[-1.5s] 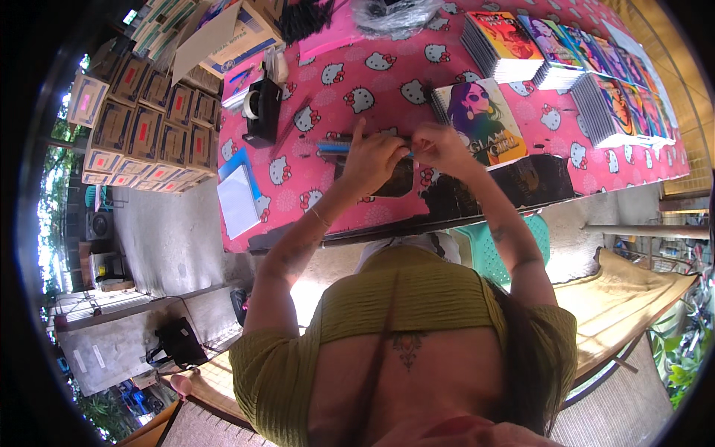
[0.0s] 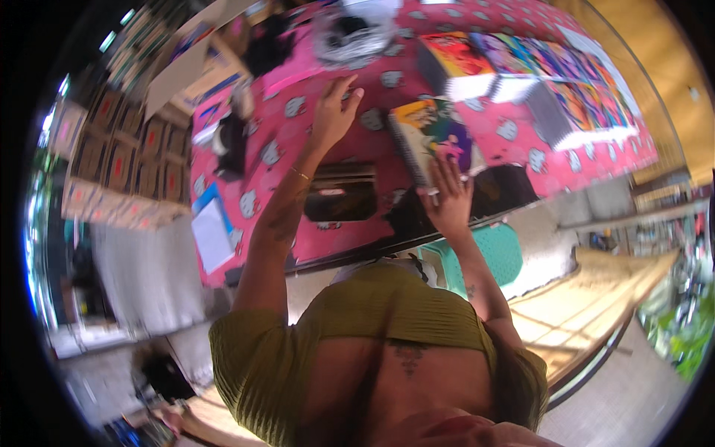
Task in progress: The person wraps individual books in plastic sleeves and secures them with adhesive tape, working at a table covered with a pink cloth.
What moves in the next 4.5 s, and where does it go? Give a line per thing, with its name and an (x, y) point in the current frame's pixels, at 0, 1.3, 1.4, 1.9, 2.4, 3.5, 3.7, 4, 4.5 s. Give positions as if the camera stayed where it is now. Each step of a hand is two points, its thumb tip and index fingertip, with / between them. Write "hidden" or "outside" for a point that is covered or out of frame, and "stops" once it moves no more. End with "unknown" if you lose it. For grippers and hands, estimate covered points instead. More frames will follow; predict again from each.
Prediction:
blue and pink notebook cover: (211, 205) (211, 198) (189, 190) (221, 237) (251, 229) (317, 185) (348, 157) (351, 159) (330, 179)
block of white notebook pages with illustrated front: (212, 237) (210, 240) (210, 243) (199, 244) (241, 233) (309, 186) (338, 160) (342, 161) (323, 177)
left hand: (357, 93)/(352, 78) (222, 230)/(205, 236) (221, 235)/(205, 241) (213, 231)/(209, 224) (253, 225)/(235, 208) (299, 196)/(296, 185) (321, 164)/(318, 153) (321, 166)/(320, 158) (316, 184)/(298, 155)
right hand: (422, 190)/(437, 162) (220, 174)/(218, 170) (199, 164)/(197, 158) (226, 211)/(220, 188) (286, 219)/(274, 201) (369, 192)/(372, 174) (385, 170)/(390, 153) (384, 172)/(391, 155) (361, 186)/(384, 152)

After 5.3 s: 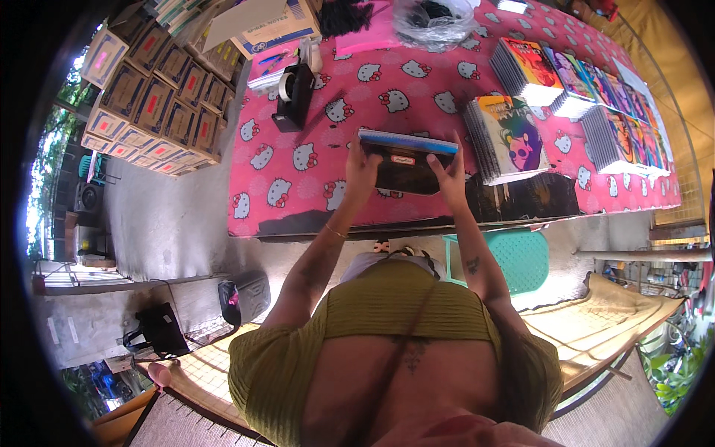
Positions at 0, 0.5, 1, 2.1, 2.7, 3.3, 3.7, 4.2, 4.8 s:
left hand: (375, 155)/(357, 128) (372, 151)/(352, 122) (359, 140)/(348, 124) (360, 137)/(358, 129) (365, 136)/(364, 123) (364, 134)/(364, 130) (369, 134)/(366, 124) stops
right hand: (434, 154)/(457, 133) (441, 152)/(468, 132) (456, 151)/(473, 136) (377, 132)/(379, 127) (379, 132)/(383, 129) (380, 133)/(381, 128) (380, 136)/(382, 131) (386, 138)/(386, 130) (393, 141)/(395, 132)

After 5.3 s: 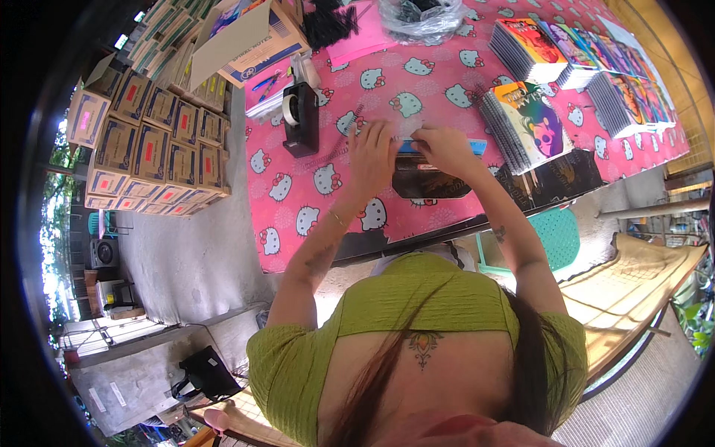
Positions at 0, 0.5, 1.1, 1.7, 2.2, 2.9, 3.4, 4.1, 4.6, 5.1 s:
block of white notebook pages with illustrated front: (437, 144) (435, 142) (432, 145) (433, 144) (438, 146) (427, 143) (428, 139) (429, 140) (429, 143) (547, 88)
black slotted binding stand: (430, 178) (430, 178) (430, 178) (430, 178) (439, 177) (431, 177) (428, 172) (446, 176) stops
left hand: (401, 159)/(389, 131) (416, 154)/(389, 122) (424, 162)/(399, 127) (433, 158)/(413, 120) (436, 169)/(426, 140) (455, 175)/(439, 139) (471, 174)/(455, 139) (468, 154)/(461, 131) (466, 150)/(461, 139) (518, 123)/(536, 118)
right hand: (416, 145)/(418, 140) (415, 144)/(414, 138) (436, 150)/(430, 139) (435, 148)/(428, 130) (462, 156)/(465, 129) (450, 150)/(450, 141) (460, 152)/(454, 146) (461, 154)/(456, 149) (475, 142)/(474, 139) (557, 149)/(565, 128)

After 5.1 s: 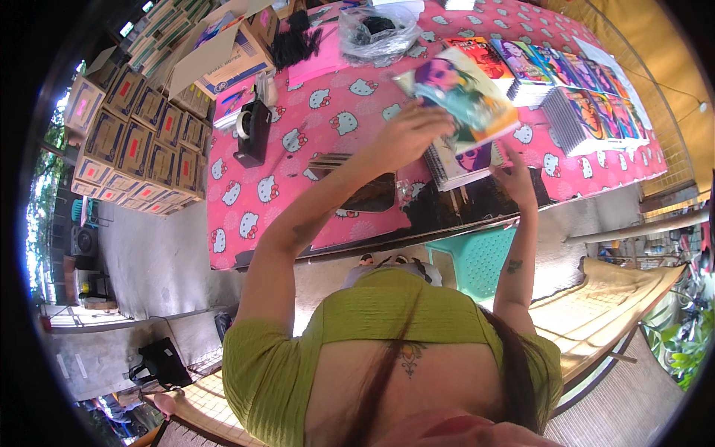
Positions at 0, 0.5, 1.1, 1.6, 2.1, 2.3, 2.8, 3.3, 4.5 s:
block of white notebook pages with illustrated front: (459, 99) (447, 137) (442, 151) (442, 151) (442, 151) (442, 151) (442, 151) (442, 151) (451, 175)
black slotted binding stand: (356, 184) (356, 184) (299, 192) (202, 181) (231, 218) stops
stack of illustrated spiral notebooks: (463, 163) (463, 163) (463, 163) (463, 163) (463, 163) (463, 163) (463, 163) (463, 163) (451, 184)
left hand: (427, 137)/(445, 130) (430, 171)/(448, 157) (295, 189)/(287, 173) (194, 197)/(181, 196) (219, 207)/(203, 206) (265, 166)/(258, 158) (298, 182)/(290, 169) (298, 192)/(290, 184) (257, 86)/(257, 86)
right hand: (489, 165)/(499, 143) (487, 160)/(491, 139) (481, 118)/(472, 125) (463, 127)/(460, 127) (452, 138)/(447, 133) (449, 137)/(445, 133) (437, 137)/(433, 133) (442, 137)/(436, 133) (458, 163)/(449, 152)

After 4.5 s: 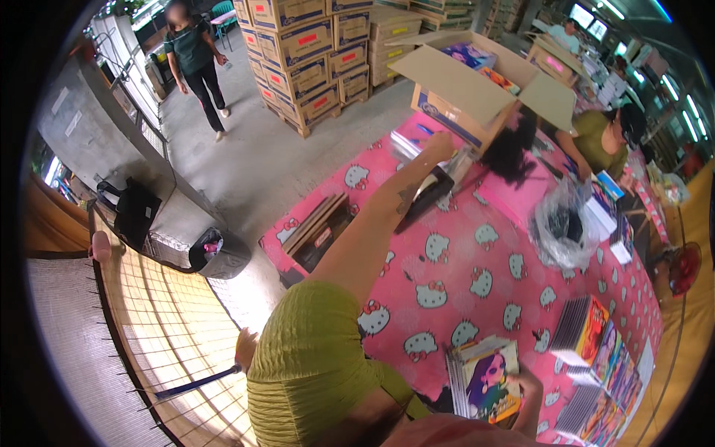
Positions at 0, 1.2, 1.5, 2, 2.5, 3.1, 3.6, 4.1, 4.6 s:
blue-handled pliers: (431, 134) (418, 294) (428, 315) (442, 382) (435, 381) (442, 378) (441, 373) stops
left hand: (454, 150)/(453, 148) (408, 307)/(413, 293) (425, 319)/(429, 308) (450, 366)/(450, 367) (448, 376)/(447, 369) (456, 364)/(450, 370) (453, 362)/(447, 370) (449, 359)/(445, 366) (447, 362)/(441, 369)
right hand: (505, 382)/(506, 360) (479, 370)/(501, 335) (456, 360)/(466, 333) (464, 339)/(465, 331) (463, 340)/(466, 332) (465, 338)/(468, 332) (460, 342)/(461, 334) (457, 342)/(456, 332) (453, 337)/(458, 332)

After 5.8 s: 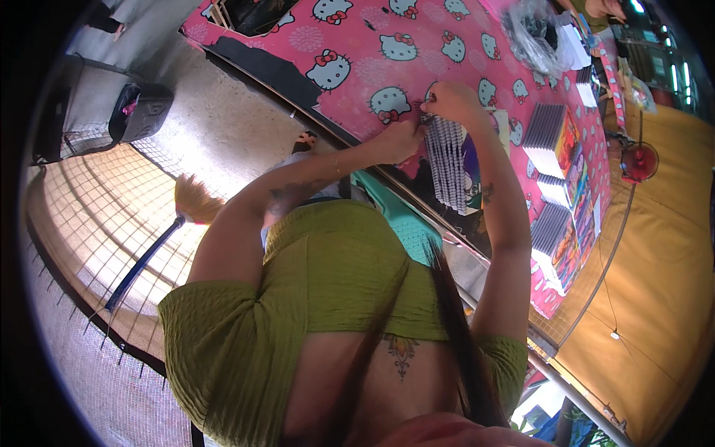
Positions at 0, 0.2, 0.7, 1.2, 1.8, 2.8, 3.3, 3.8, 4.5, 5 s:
blue-handled pliers: (419, 126) (412, 134) (410, 133) (411, 130) (413, 125) (392, 109) (357, 76) (350, 76) (352, 83) (352, 95)
left hand: (425, 131)/(415, 143) (419, 134)/(413, 147) (414, 133)/(409, 147) (416, 130)/(410, 147) (415, 128)/(411, 141) (395, 117)/(393, 112) (361, 93)/(364, 67) (358, 99)/(364, 75) (357, 104)/(365, 81) (351, 105)/(358, 80)
right hand: (424, 107)/(435, 101) (423, 106)/(434, 100) (418, 100)/(431, 97) (420, 102)/(431, 98) (419, 103)/(429, 99) (454, 68)/(456, 68) (498, 13)/(490, 3) unknown

